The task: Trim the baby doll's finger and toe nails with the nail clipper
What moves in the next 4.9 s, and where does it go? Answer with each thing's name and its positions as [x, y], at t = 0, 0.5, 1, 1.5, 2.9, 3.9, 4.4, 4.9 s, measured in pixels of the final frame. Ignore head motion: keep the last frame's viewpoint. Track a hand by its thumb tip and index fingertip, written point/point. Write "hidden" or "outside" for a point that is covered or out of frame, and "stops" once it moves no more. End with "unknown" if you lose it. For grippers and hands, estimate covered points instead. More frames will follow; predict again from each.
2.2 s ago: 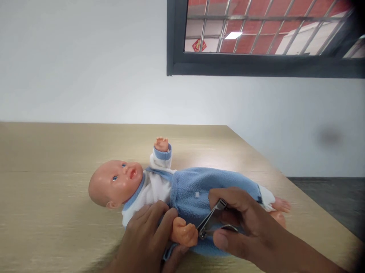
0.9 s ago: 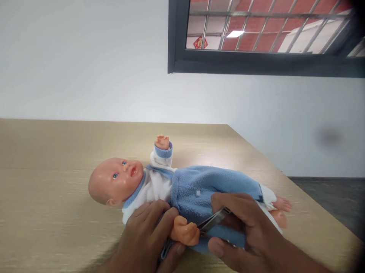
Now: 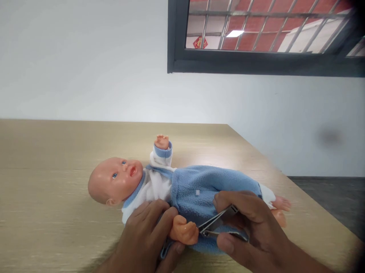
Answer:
silver nail clipper: [217, 221] [215, 217] [214, 216] [214, 215] [212, 213] [215, 218] stops
right hand: [214, 234]/[227, 230] [212, 236]/[223, 228] [211, 231]/[218, 222] [214, 226]/[225, 229] [213, 230]/[228, 226] [209, 228]/[214, 216] [196, 242]/[212, 224] [205, 238]/[219, 228]

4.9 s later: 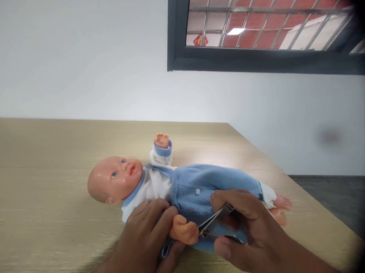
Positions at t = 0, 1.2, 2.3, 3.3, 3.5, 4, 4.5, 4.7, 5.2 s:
silver nail clipper: [216, 219] [213, 219] [212, 216] [211, 214] [211, 214] [210, 214] [211, 214] [208, 215] hidden
right hand: [206, 238]/[219, 227] [185, 221]/[197, 203] [209, 231]/[220, 224] [209, 230]/[216, 217] [209, 231]/[216, 218] [207, 213]/[222, 223] [209, 230]/[223, 222] [206, 219]/[223, 225] unknown

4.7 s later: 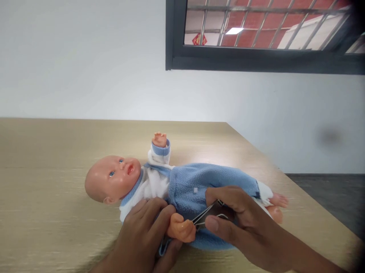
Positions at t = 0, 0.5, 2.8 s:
baby doll in blue overalls: [176, 191] [176, 191] [179, 168]
left hand: [175, 231]/[177, 222] [175, 229]/[178, 220] [173, 238]/[181, 212]

